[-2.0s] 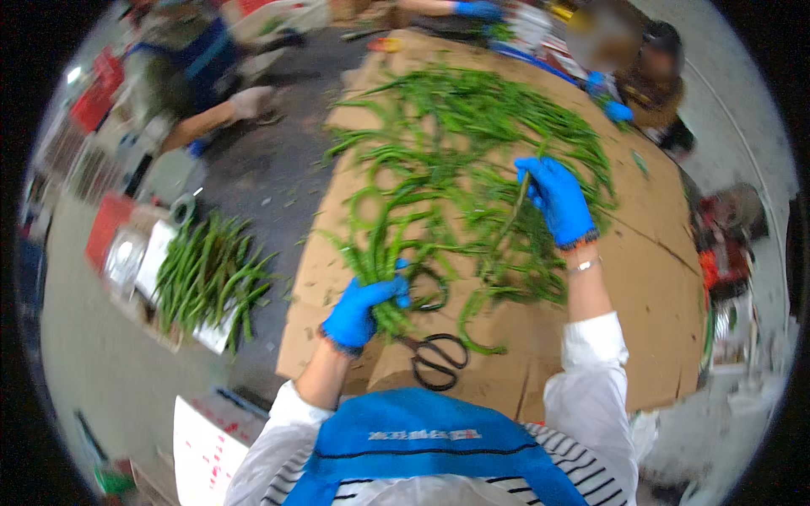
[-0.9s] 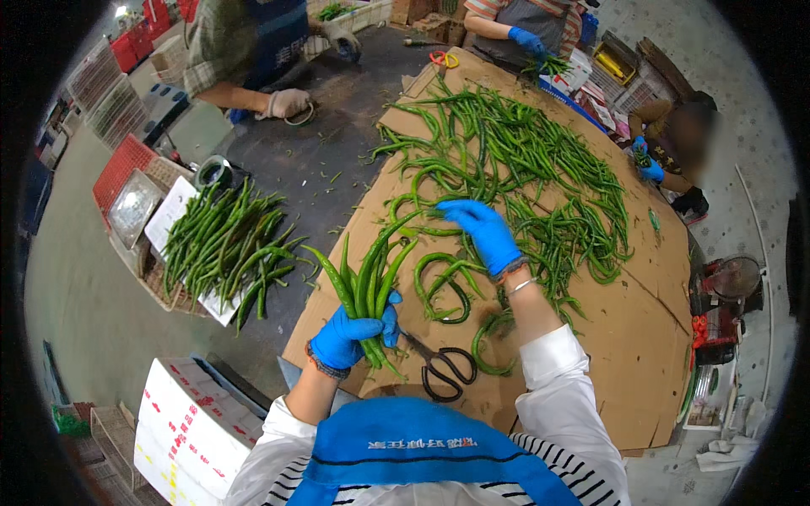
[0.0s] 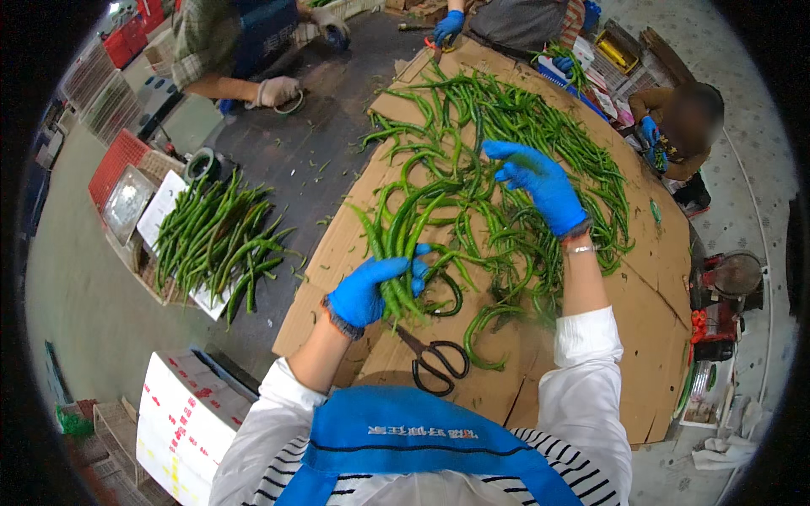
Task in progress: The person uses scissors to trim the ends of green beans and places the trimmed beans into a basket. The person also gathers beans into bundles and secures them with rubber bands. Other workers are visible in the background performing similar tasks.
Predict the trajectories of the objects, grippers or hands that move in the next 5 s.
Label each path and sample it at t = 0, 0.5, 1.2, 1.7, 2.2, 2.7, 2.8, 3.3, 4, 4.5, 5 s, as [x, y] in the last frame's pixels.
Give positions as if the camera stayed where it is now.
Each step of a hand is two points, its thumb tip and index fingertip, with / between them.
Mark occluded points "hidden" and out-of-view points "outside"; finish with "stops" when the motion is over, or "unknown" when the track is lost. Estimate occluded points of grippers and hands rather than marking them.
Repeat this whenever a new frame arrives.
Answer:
bunch of green peppers: [394, 253] [400, 282] [371, 256] [394, 236] [370, 245] [395, 250] [397, 252] [412, 281] [347, 265] [353, 261] [377, 236]
single green pepper: [526, 163] [411, 261] hidden hidden hidden hidden hidden hidden hidden hidden hidden
single green pepper: hidden hidden [492, 186] [411, 200] hidden hidden hidden hidden hidden hidden hidden
dark green pepper: hidden hidden hidden hidden hidden [506, 191] [518, 192] [426, 272] hidden hidden hidden
curved light green pepper: hidden hidden hidden hidden hidden hidden hidden hidden hidden [457, 162] [396, 213]
left hand: [399, 261]/[421, 247] [407, 287]/[421, 270] [385, 281]/[397, 255] [418, 259]/[421, 232] [389, 269]/[398, 240] [404, 273]/[421, 247] [406, 273]/[425, 251] [388, 262]/[441, 258] [355, 288]/[375, 262] [357, 283]/[378, 257] [393, 252]/[398, 227]
right hand: [508, 170]/[495, 148] [421, 265]/[392, 246] [491, 156]/[486, 170] [420, 243]/[421, 227] [486, 184]/[494, 192] [520, 206]/[515, 202] [525, 208]/[519, 197] [428, 240]/[414, 234] [444, 154]/[444, 139] [454, 144]/[453, 147] [411, 269]/[413, 217]

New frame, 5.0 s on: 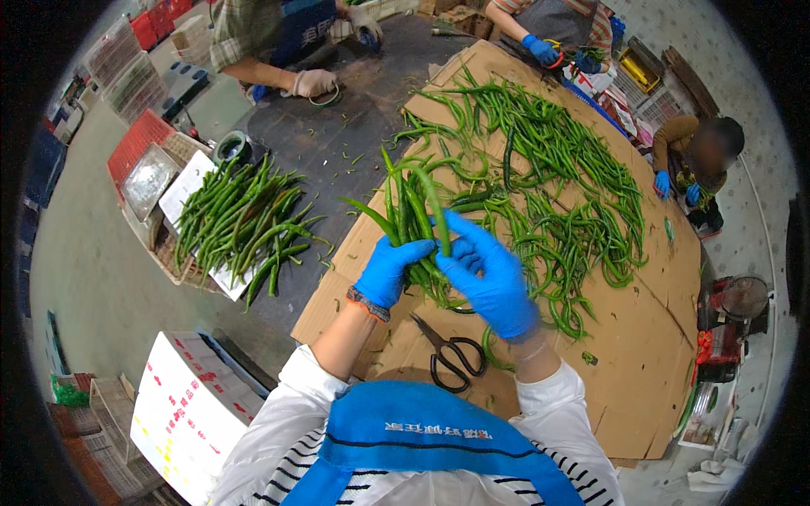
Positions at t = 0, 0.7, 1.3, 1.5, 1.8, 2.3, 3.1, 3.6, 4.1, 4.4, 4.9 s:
bunch of green peppers: [410, 228] [417, 237] [393, 234] [393, 234] [419, 238] [433, 275] [375, 240] [409, 244] [266, 245] [298, 248] [385, 235]
curved light green pepper: [435, 205] [425, 228] hidden hidden hidden hidden hidden hidden hidden hidden hidden
dark green pepper: [471, 197] [471, 197] [471, 197] [469, 197] [500, 207] [445, 276] hidden hidden hidden hidden hidden
long light green pepper: hidden hidden hidden hidden hidden hidden [458, 200] [497, 200] hidden hidden hidden
left hand: [425, 244]/[430, 221] [413, 259]/[430, 239] [390, 251]/[412, 229] [393, 252]/[413, 231] [419, 246]/[436, 230] [431, 254]/[452, 243] [365, 239]/[399, 224] [390, 244]/[433, 223] [242, 263]/[286, 216] [271, 241]/[312, 210] [360, 215]/[407, 197]
right hand: [446, 260]/[451, 210] [421, 289]/[419, 244] [495, 200]/[488, 189] [493, 198]/[483, 187] [516, 201]/[497, 181] [448, 250]/[420, 234] [484, 200]/[476, 187] [512, 208]/[511, 185] [324, 247]/[308, 222] [432, 344]/[427, 311] [448, 368]/[465, 328]

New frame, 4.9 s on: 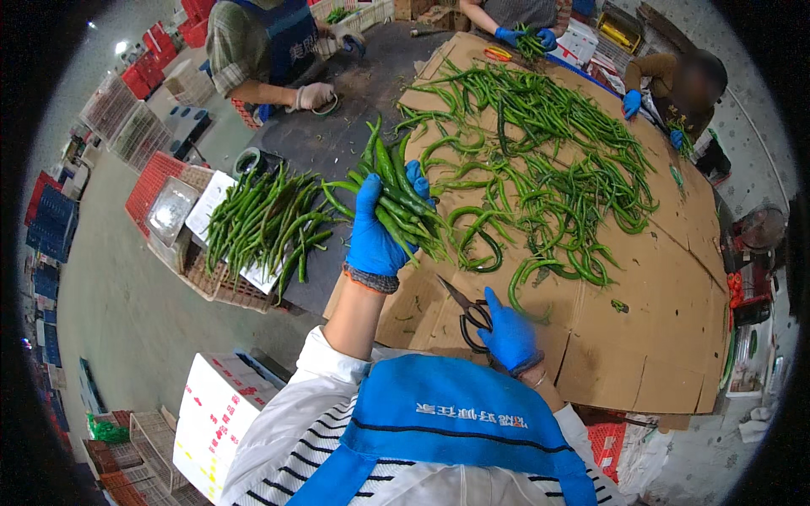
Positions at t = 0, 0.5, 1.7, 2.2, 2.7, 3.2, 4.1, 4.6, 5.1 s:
bunch of green peppers: [395, 196] [386, 184] [376, 180] [383, 183] [377, 179] [378, 182] [381, 176] [378, 175] [372, 182]
black-handled scissors: [471, 314] [494, 312] [469, 315] [468, 316] [473, 313] [451, 294] [450, 280] [454, 271] [463, 271]
left hand: [370, 180]/[409, 163] [400, 201]/[408, 162] [397, 224]/[393, 156] [414, 236]/[409, 161] [401, 213]/[394, 155] [374, 176]/[384, 151] [352, 171]/[388, 142] [375, 196]/[393, 147] [326, 167]/[382, 136]
right hand: [481, 333]/[490, 291] [495, 355]/[483, 297] [480, 324]/[440, 319] [474, 323]/[436, 319] [469, 320]/[445, 309] [437, 304]/[450, 274] [433, 292]/[437, 273] [431, 282]/[441, 261] [451, 273]/[466, 249]

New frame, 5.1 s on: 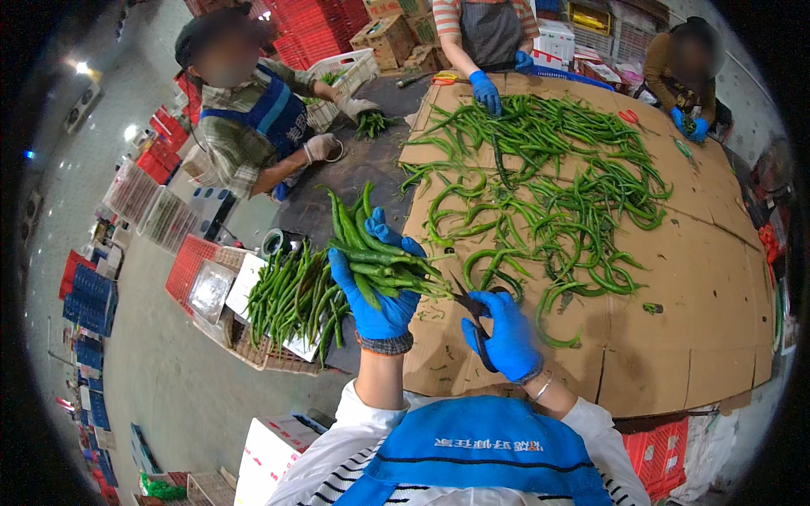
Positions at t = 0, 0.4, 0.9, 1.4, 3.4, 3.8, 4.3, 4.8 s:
bunch of green peppers: [373, 257] [389, 259] [378, 245] [399, 238] [365, 154] [362, 169] stops
black-handled scissors: [478, 316] [468, 306] [469, 305] [461, 289] [449, 356] [452, 363] [449, 355] [485, 356]
left hand: [330, 252]/[374, 213] [342, 253]/[390, 217] [333, 236]/[366, 208] [356, 225]/[387, 203] [372, 178]/[355, 163] [367, 188]/[343, 168] [365, 193]/[344, 163] [457, 209]/[456, 192]
right hand: [467, 321]/[477, 296] [457, 305]/[465, 280] [462, 308]/[469, 286] [449, 293]/[456, 273] [450, 360]/[446, 347] [452, 377]/[444, 351] [453, 364]/[447, 344] [491, 364]/[487, 349]

